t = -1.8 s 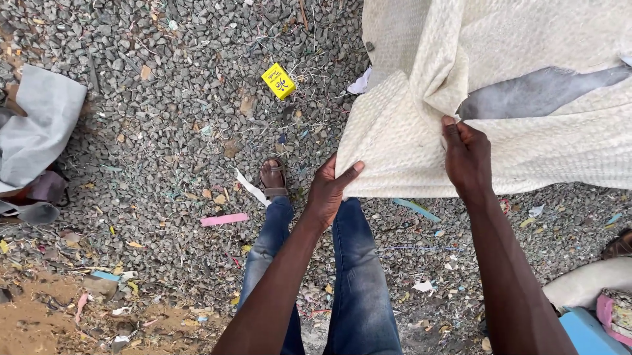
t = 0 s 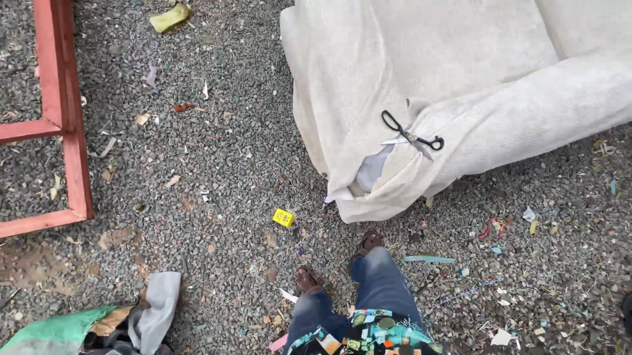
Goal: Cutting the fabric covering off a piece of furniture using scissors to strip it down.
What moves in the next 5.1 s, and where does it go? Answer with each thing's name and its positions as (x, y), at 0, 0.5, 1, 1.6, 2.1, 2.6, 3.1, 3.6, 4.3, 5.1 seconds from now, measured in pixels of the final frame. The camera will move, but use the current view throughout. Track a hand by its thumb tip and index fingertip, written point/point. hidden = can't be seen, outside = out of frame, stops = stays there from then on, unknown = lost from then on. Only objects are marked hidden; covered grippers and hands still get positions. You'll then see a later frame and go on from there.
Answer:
black-handled scissors: (410, 137) (410, 137) (410, 137) (406, 135) (390, 146) (342, 169) (343, 203) (321, 209) (362, 176) (356, 188)
cream fabric sofa cover: (385, 108) (385, 108) (385, 108) (385, 108) (385, 108) (385, 108) (385, 108) (385, 108) (385, 108) (384, 152)

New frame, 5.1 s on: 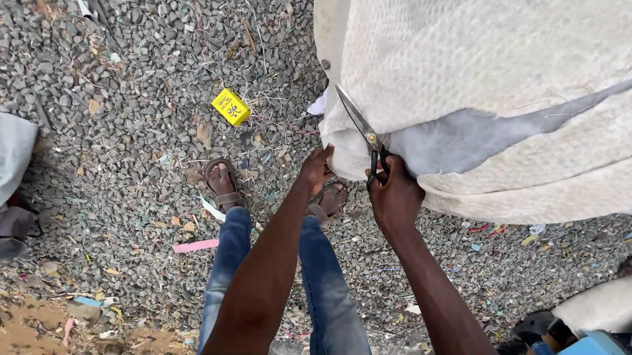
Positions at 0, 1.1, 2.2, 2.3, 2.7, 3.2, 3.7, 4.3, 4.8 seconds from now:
black-handled scissors: (371, 140) (365, 125) (360, 168) (376, 168) (358, 160) (365, 164) (358, 167) (351, 171) (351, 167)
cream fabric sofa cover: (454, 84) (413, 84) (416, 86) (414, 86) (411, 79) (408, 83) stops
left hand: (333, 140)/(325, 146) (273, 165)/(289, 171) (267, 164)/(289, 170) (267, 166)/(289, 165) (268, 166)/(289, 167) (271, 167)/(291, 163) stops
right hand: (370, 173)/(382, 168) (337, 169)/(344, 164) (365, 207)/(401, 172) (391, 210)/(441, 167) (372, 193)/(414, 156) (386, 193)/(417, 156) (372, 199)/(410, 166) (366, 204)/(402, 171) (367, 194)/(403, 162)

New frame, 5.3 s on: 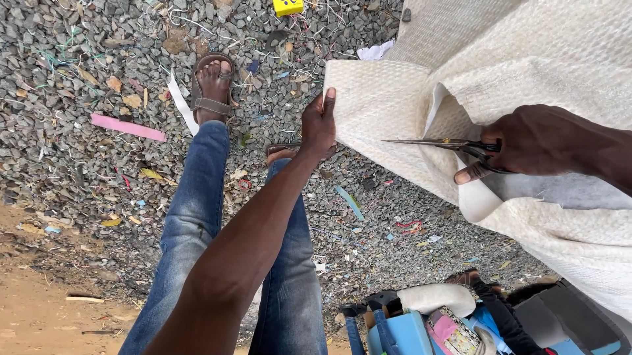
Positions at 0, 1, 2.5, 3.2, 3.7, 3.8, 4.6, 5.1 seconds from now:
black-handled scissors: (450, 144) (428, 141) (403, 136) (367, 129) (341, 132) (329, 131) (292, 200) (573, 292)
cream fabric sofa cover: (494, 84) (483, 78) (470, 79) (478, 72) (505, 78) (505, 81) (564, 118) (617, 95)
left hand: (333, 92)/(337, 111) (326, 89)/(332, 104) (319, 90)/(305, 110) (320, 88)/(303, 107) (323, 90)/(301, 108) (320, 84)/(301, 105) (319, 92)/(315, 91) outside
right hand: (459, 180)/(504, 168) (440, 170)/(477, 159) (403, 167)/(445, 144) (373, 159)/(409, 136) (352, 155)/(369, 152) (347, 145)/(356, 142) (287, 230)/(298, 235) (560, 285)/(560, 293)

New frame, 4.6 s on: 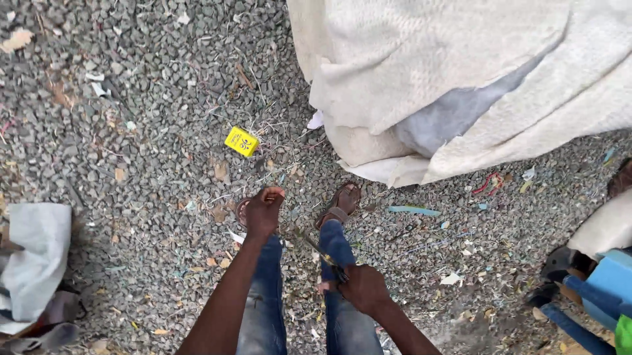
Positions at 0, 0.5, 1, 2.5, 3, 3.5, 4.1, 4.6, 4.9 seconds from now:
black-handled scissors: (328, 260) (556, 175) (606, 82) outside outside stops
cream fabric sofa cover: (434, 64) (446, 25) outside hidden outside outside outside outside (446, 11)
left hand: (282, 193)/(282, 193) (482, 103)/(488, 90) (516, 66)/(511, 66) unknown
right hand: (337, 283)/(352, 280) (507, 187)/(517, 191) (563, 96)/(575, 107) outside (532, 53)/(538, 10) (603, 20)/outside outside (597, 20)/(597, 28) (582, 20)/(581, 30)

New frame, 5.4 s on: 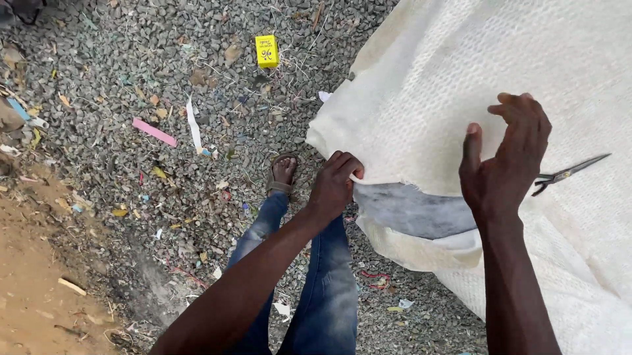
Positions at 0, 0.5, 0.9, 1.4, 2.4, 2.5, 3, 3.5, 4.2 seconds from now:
cream fabric sofa cover: (454, 118) (422, 93) (390, 92) (408, 99) (439, 102) (440, 103) (505, 115) (509, 100) (536, 62)
left hand: (343, 185)/(356, 178) (324, 158)/(332, 167) (355, 172)/(357, 157) (388, 189)/(404, 202) (339, 147)/(344, 162) (340, 145)/(342, 161) (395, 134)/(380, 116) (417, 165)/(389, 135) (510, 165)/(546, 160)
right hand: (476, 129)/(488, 114) (385, 142)/(395, 108) (380, 140)/(393, 108) (379, 144)/(393, 108) (369, 193)/(372, 141) (370, 197)/(371, 146) (429, 180)/(472, 125) (565, 179)/(584, 165) (498, 169)/(493, 161)

